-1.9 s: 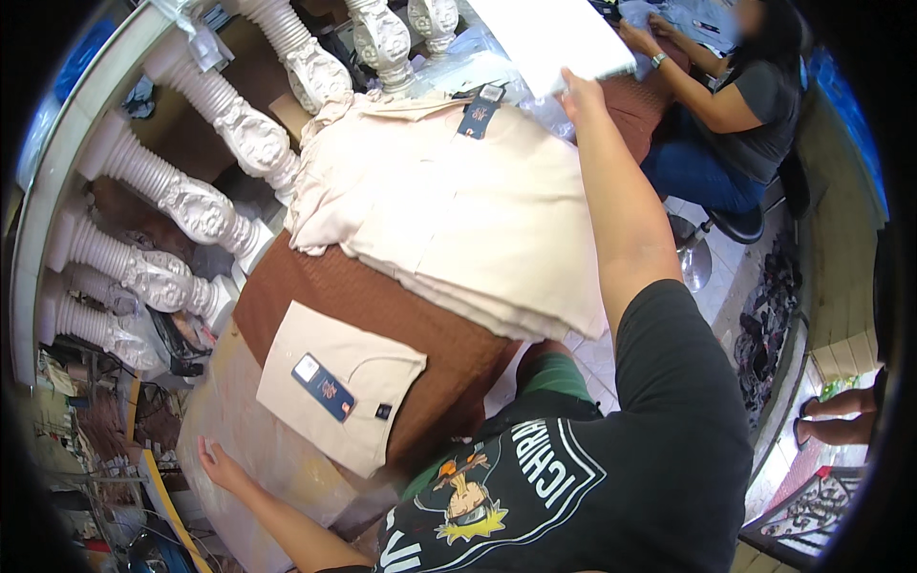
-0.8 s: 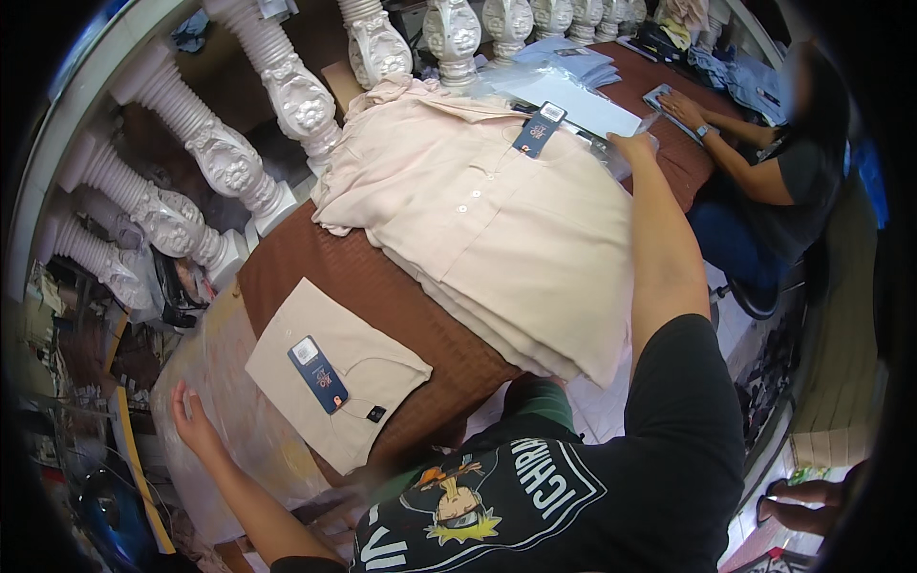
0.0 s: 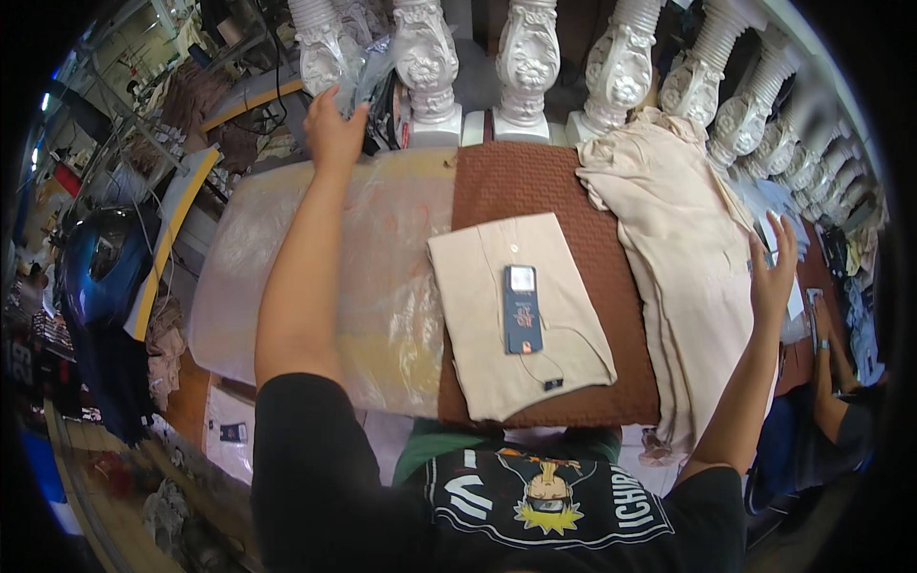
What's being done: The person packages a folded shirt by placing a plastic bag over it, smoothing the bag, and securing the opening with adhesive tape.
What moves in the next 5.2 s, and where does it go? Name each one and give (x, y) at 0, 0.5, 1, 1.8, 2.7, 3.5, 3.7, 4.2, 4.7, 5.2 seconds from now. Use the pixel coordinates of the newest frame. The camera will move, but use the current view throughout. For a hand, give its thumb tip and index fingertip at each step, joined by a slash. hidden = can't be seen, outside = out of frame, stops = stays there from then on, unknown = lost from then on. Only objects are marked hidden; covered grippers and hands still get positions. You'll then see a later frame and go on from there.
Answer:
clear plastic bag: (367, 79) (352, 57) (448, 322) (465, 355) (389, 328) (398, 326) (402, 362) (374, 388) (387, 354) (580, 333)
left hand: (364, 105)/(334, 85) (365, 10)/(358, 6) (448, 127)/(471, 115) (443, 274)/(448, 246) (502, 363)/(446, 287) (432, 382)/(420, 309) (415, 294)/(435, 263) (441, 234)/(450, 231) (530, 387)/(516, 343) (533, 539)/(590, 465)
right hand: (755, 235)/(771, 214) (693, 253)/(702, 223) (540, 314)/(508, 274) (624, 261)/(524, 280) (566, 236)/(549, 240) (557, 236)/(557, 238) (521, 262)/(514, 254) (434, 360)/(429, 317) (435, 246)/(404, 209) (623, 182)/(510, 131)

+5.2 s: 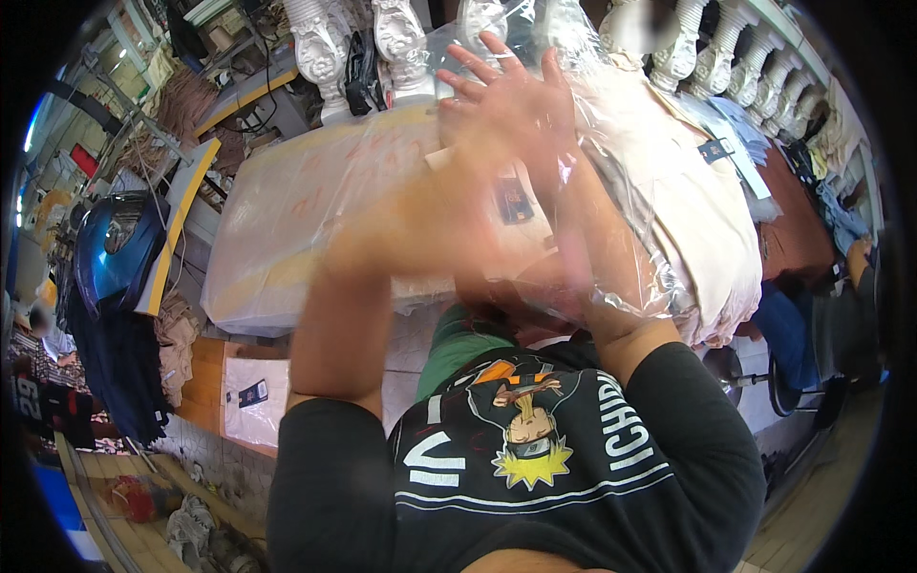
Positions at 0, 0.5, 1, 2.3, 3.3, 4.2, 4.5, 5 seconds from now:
folded cream shirt with navy tag: (513, 215) (513, 215) (513, 215) (513, 215) (513, 215) (510, 184) stops
clear plastic bag: (559, 165) (501, 154) (401, 204) (358, 226) (364, 213) (371, 222) (381, 215) (369, 194)
left hand: (569, 222)/(575, 131) (391, 49)/(386, 57) (310, 127)/(304, 141) (357, 162)/(344, 150) (423, 178)/(412, 177) (438, 138)/(429, 139) (454, 131)/(448, 134) (477, 112)/(477, 112)
right hand: (554, 49)/(478, 37) (653, 102)/(592, 54) (557, 129)/(481, 129) (652, 410)/(633, 364) (548, 157)/(555, 159) (522, 162)/(519, 156) (514, 160)/(509, 153) (499, 165)/(489, 155)

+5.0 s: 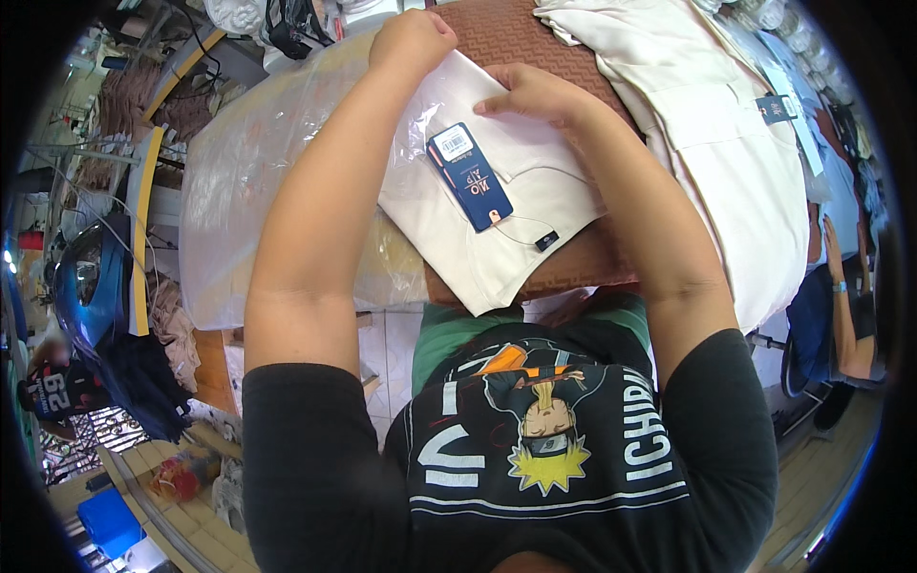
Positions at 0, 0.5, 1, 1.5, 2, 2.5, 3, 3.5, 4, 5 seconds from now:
folded cream shirt with navy tag: (480, 183) (480, 186) (463, 201) (482, 201) (479, 202) (470, 202) (458, 202) (469, 203) (488, 189) (501, 196)
clear plastic bag: (315, 172) (309, 159) (333, 136) (396, 99) (374, 119) (359, 130) (350, 135) (364, 118) (449, 99) (450, 121)
left hand: (443, 39)/(444, 38) (438, 47)/(434, 39) (459, 77)/(450, 73) (519, 118)/(524, 104) (401, 139)/(409, 102) (382, 170)/(380, 161) (419, 185)/(413, 142) (488, 103)/(493, 83) (575, 145)/(587, 125) (401, 166)/(390, 140)
right hand: (477, 113)/(464, 97) (475, 117)/(463, 99) (452, 124)/(444, 99) (491, 127)/(493, 116) (535, 162)/(538, 149) (537, 175)/(537, 168) (524, 168)/(526, 160) (511, 173)/(507, 156) (568, 176)/(563, 155) (538, 320)/(532, 313)

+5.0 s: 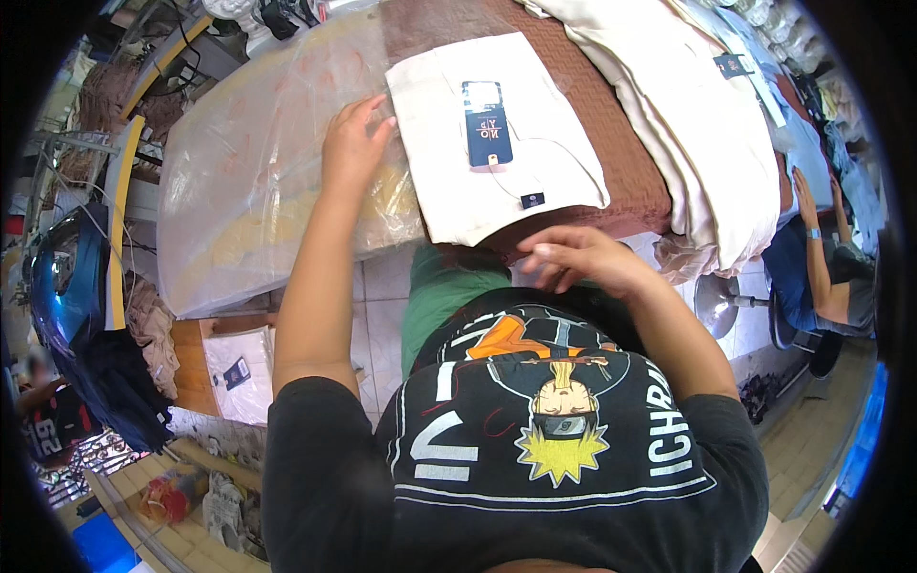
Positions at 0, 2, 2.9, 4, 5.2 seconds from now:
folded cream shirt with navy tag: (490, 136) (478, 127) (486, 120) (477, 107) (480, 101)
clear plastic bag: (437, 79) (424, 65) (463, 55) (457, 78) (457, 69)
left hand: (390, 121)/(379, 98) (522, 84)/(513, 70) (569, 105)/(570, 101) (433, 147)/(429, 122) (451, 118)/(458, 105)
right hand: (538, 249)/(528, 252) (578, 168)/(570, 170) (550, 164)/(554, 150) (528, 199)/(551, 149) (485, 164)/(477, 148)

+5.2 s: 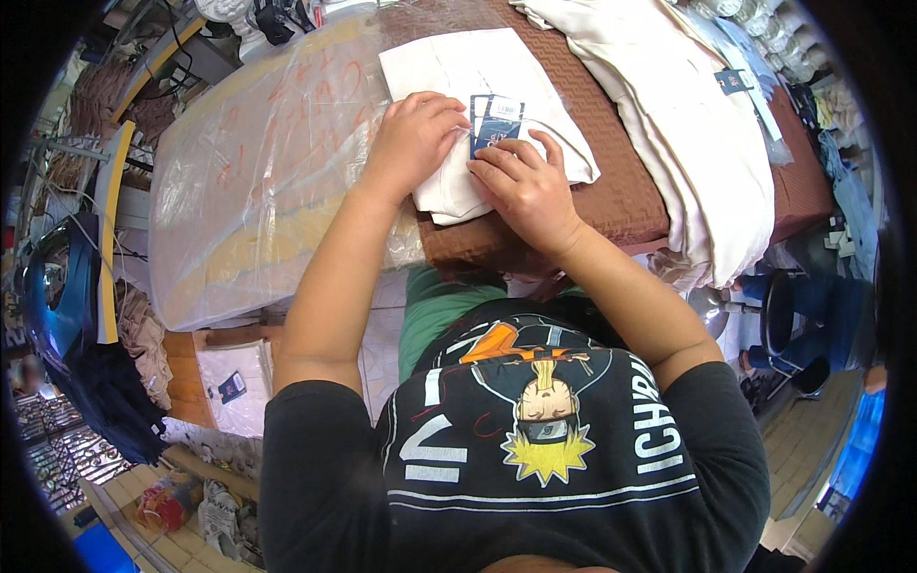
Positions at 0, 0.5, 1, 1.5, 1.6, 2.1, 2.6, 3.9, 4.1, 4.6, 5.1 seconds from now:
folded cream shirt with navy tag: (484, 117) (484, 118) (488, 119) (482, 121) (483, 119) (461, 94) (452, 82) (477, 86) (473, 78) (470, 60) (490, 85)
clear plastic bag: (461, 83) (463, 79) (466, 80) (464, 81) (464, 82) (446, 73) (447, 71) (478, 74) (473, 69) (475, 67) (496, 106)
left hand: (453, 133)/(461, 121) (467, 113)/(467, 105) (457, 96)/(456, 88) (446, 151)/(449, 140) (449, 153)/(452, 143) (440, 155)/(445, 144) (473, 145)/(461, 112) (574, 153)/(585, 143) (568, 146)/(579, 139) (571, 142)/(576, 133) (481, 207)/(479, 160)
right hand: (488, 183)/(481, 166) (499, 170)/(484, 154) (499, 195)/(484, 175) (524, 204)/(508, 202) (511, 193)/(496, 195) (485, 148)/(473, 153) (518, 163)/(505, 163) (555, 128)/(533, 127) (539, 122)/(521, 122) (516, 111)/(506, 114) (536, 150)/(538, 155)

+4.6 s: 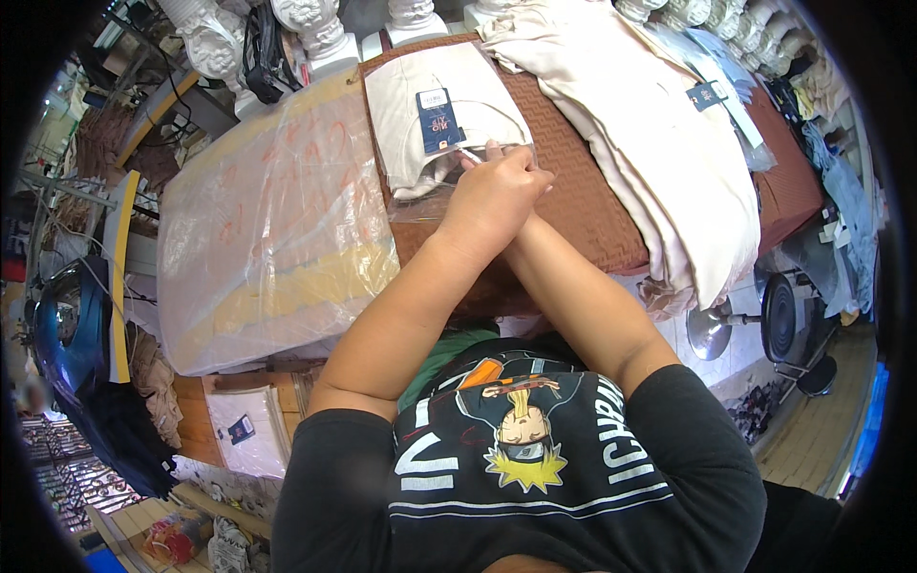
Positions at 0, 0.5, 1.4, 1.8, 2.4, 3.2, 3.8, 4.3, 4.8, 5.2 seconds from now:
folded cream shirt with navy tag: (441, 117) (460, 142) (472, 169) (468, 163) (474, 167) (473, 163) stops
clear plastic bag: (444, 126) (468, 161) (477, 186) (476, 180) (478, 183) (481, 179) (479, 179) (473, 165) stops
left hand: (540, 189)/(545, 180) (460, 260)/(454, 217) (432, 266)/(434, 253) (425, 268)/(427, 256) (417, 266)/(419, 252) (491, 278)/(504, 254) (495, 276)/(506, 258) (502, 272)/(510, 256) stops
right hand: (490, 161)/(482, 165) (510, 199)/(513, 203) (471, 238)/(462, 233) (457, 253)/(447, 247) (524, 269)/(520, 235) (494, 283)/(487, 235) (484, 286)/(483, 231) (467, 254)/(469, 199) (476, 263)/(481, 202) (468, 250)/(471, 194)

